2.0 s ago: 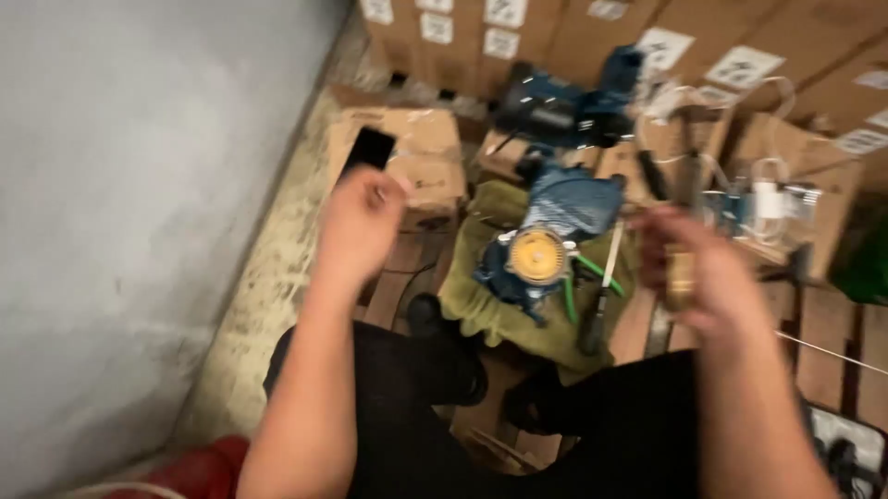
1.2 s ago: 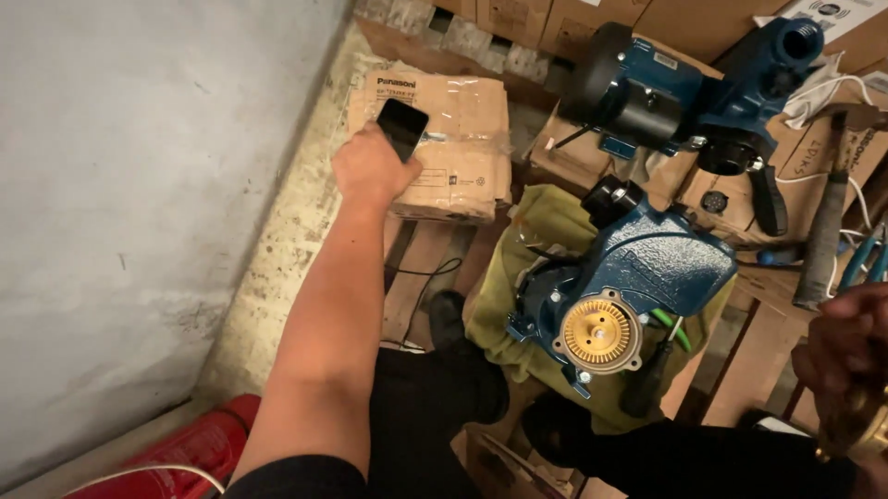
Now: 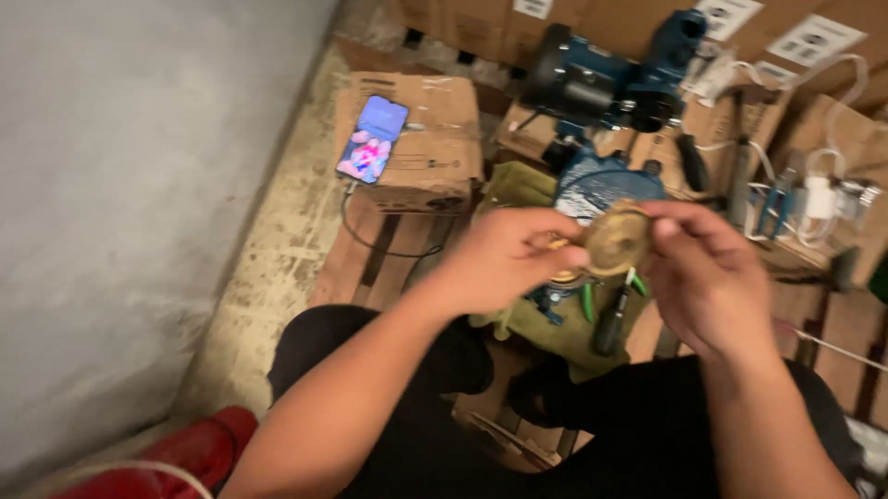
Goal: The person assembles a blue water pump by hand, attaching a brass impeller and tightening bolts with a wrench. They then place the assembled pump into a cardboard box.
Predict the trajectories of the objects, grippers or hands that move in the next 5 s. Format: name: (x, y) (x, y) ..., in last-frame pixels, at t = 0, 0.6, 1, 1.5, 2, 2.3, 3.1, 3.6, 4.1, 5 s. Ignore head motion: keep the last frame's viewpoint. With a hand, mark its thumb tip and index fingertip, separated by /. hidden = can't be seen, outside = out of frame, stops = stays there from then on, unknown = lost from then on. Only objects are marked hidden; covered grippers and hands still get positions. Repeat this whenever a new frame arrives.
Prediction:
round brass pump cover: (616, 240) (585, 232) (600, 228) (598, 245) (570, 259) (575, 253) (568, 255) stops
left hand: (585, 257)/(590, 250) (542, 228)/(553, 226) (560, 247)/(576, 227) (570, 268)/(577, 261) (558, 288)/(561, 226) (565, 282)/(558, 218) (551, 249)/(538, 255) (546, 239)/(523, 261) stops
right hand: (658, 227)/(647, 211) (627, 232)/(619, 216) (634, 222)/(629, 200) (634, 250)/(643, 214) (597, 251)/(593, 226) (612, 241)/(611, 212) (575, 240)/(580, 212) (611, 273)/(601, 251) (607, 275)/(600, 259) (602, 281)/(599, 254)

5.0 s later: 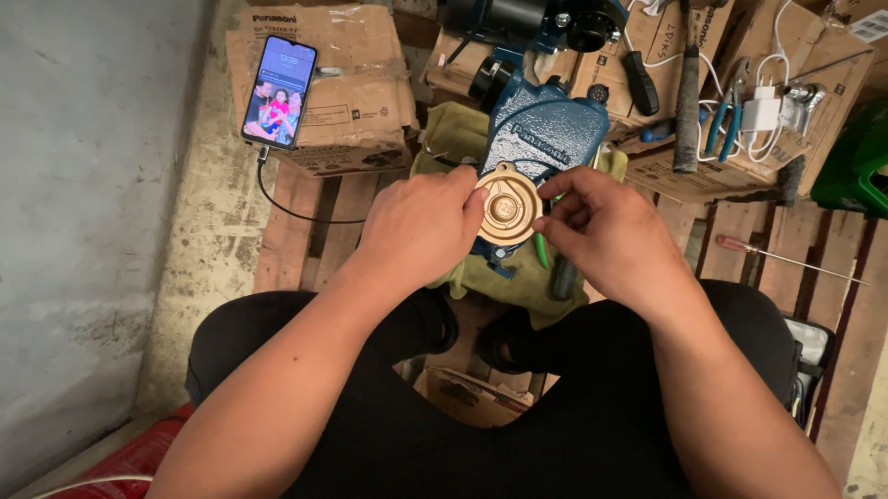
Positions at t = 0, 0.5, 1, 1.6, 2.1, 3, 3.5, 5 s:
left hand: (480, 187)/(457, 213) (482, 189)/(459, 210) (482, 235)/(459, 211) (467, 239)/(447, 241) (469, 236)/(452, 236) (464, 240)/(452, 225) (447, 159)/(471, 151) (504, 247)/(490, 166)
right hand: (544, 232)/(540, 202) (541, 233)/(544, 203) (543, 246)/(547, 223) (543, 248)/(544, 224) (545, 237)/(541, 222) (537, 246)/(542, 219) (524, 211)/(523, 164) (531, 172)/(534, 153)

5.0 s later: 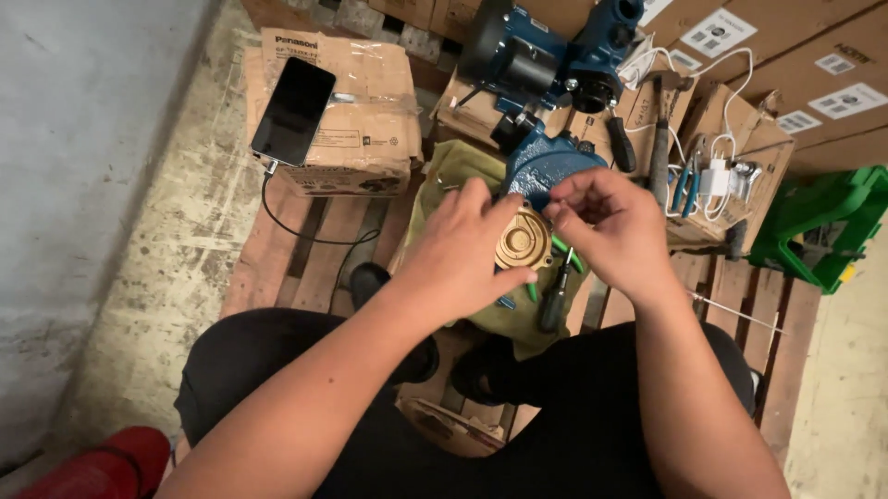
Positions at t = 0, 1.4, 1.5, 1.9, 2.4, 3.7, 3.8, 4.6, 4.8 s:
small silver bolt: (549, 204) hidden hidden hidden hidden (523, 206) stops
left hand: (526, 278)/(517, 205) (510, 284)/(501, 213) (510, 283)/(498, 219) (515, 280)/(491, 226) (518, 280)/(490, 226) (503, 278)/(491, 225) (502, 278)/(491, 225) (521, 270)/(494, 211) (513, 255)/(499, 206)
right hand: (552, 214)/(557, 198) (529, 213)/(513, 206) (532, 207)/(515, 197) (532, 206)/(521, 201) (525, 206)/(519, 200) (524, 204)/(524, 199) (521, 206)/(524, 199) (527, 209)/(524, 201) (529, 208)/(522, 200)

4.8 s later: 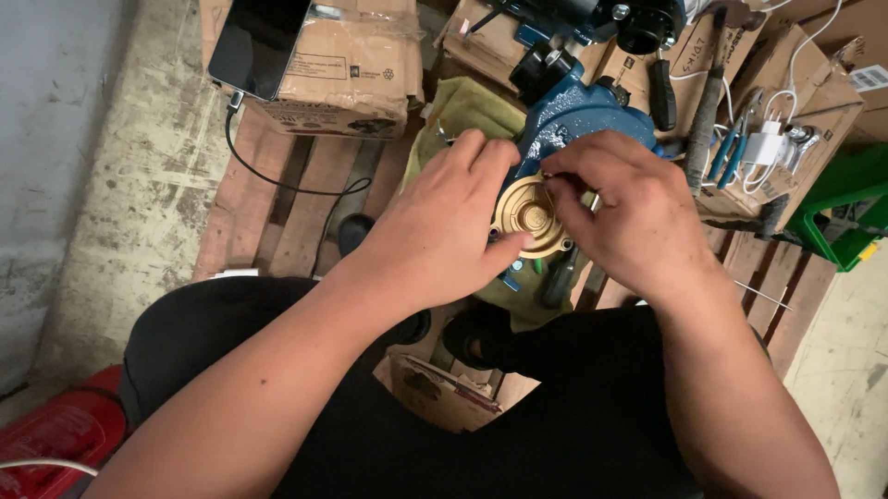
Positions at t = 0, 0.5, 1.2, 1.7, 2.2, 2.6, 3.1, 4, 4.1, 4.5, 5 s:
left hand: (526, 237)/(514, 173) (488, 219)/(509, 180) (503, 232)/(518, 192) (500, 230)/(515, 196) (499, 230)/(516, 191) (497, 230)/(515, 194) (502, 231)/(516, 194) (501, 231)/(519, 190) (501, 230)/(517, 190) (504, 230)/(514, 194) (500, 219)/(512, 176)

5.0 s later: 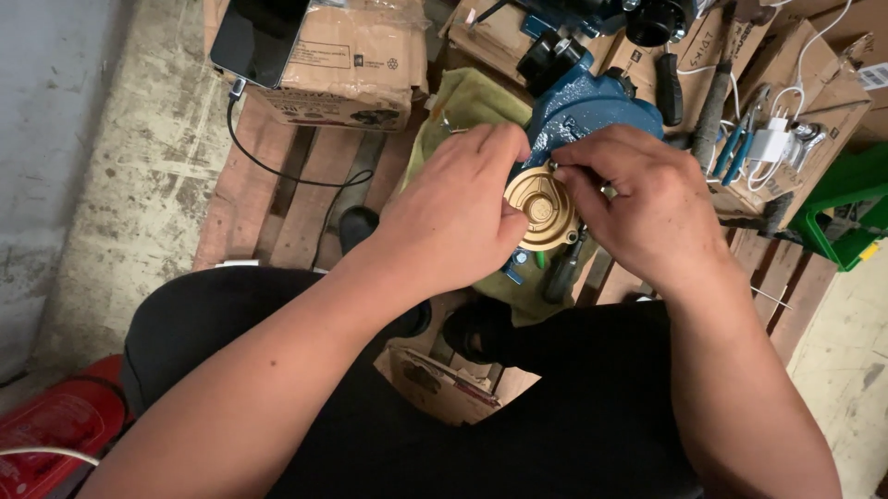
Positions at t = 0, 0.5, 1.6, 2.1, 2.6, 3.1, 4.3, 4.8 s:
small silver bolt: hidden hidden hidden hidden hidden (519, 190) (605, 235) (614, 248)
left hand: (507, 211)/(520, 167) (507, 209)/(518, 170) (505, 211)/(516, 172) (500, 205)/(521, 158) (506, 161)/(512, 157) (523, 202)/(507, 192) (590, 246)/(607, 207) (520, 225)/(571, 168)
right hand: (559, 170)/(556, 159) (555, 171)/(560, 158) (558, 167)/(547, 153) (552, 174)/(559, 135) (567, 168)/(564, 167) (559, 170)/(567, 163) (614, 265)/(609, 236) (616, 251)/(617, 235)

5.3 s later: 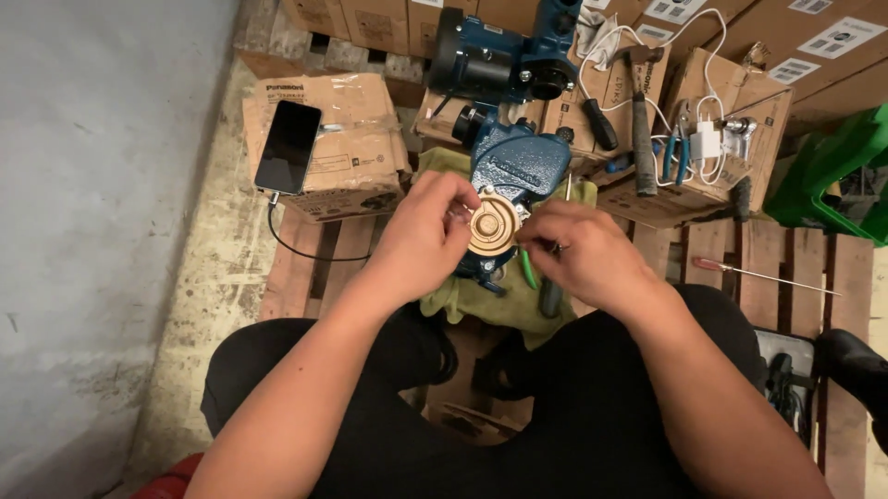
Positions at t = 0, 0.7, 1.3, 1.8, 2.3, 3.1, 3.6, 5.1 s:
small silver bolt: (468, 211) hidden hidden hidden hidden hidden (458, 241) (459, 239)
left hand: (456, 224)/(471, 207) (466, 219)/(469, 211) (463, 231)/(472, 222) (457, 244)/(470, 238) (461, 245)/(471, 239) (463, 248)/(474, 244) (457, 251)/(476, 235) (463, 247)/(469, 230)

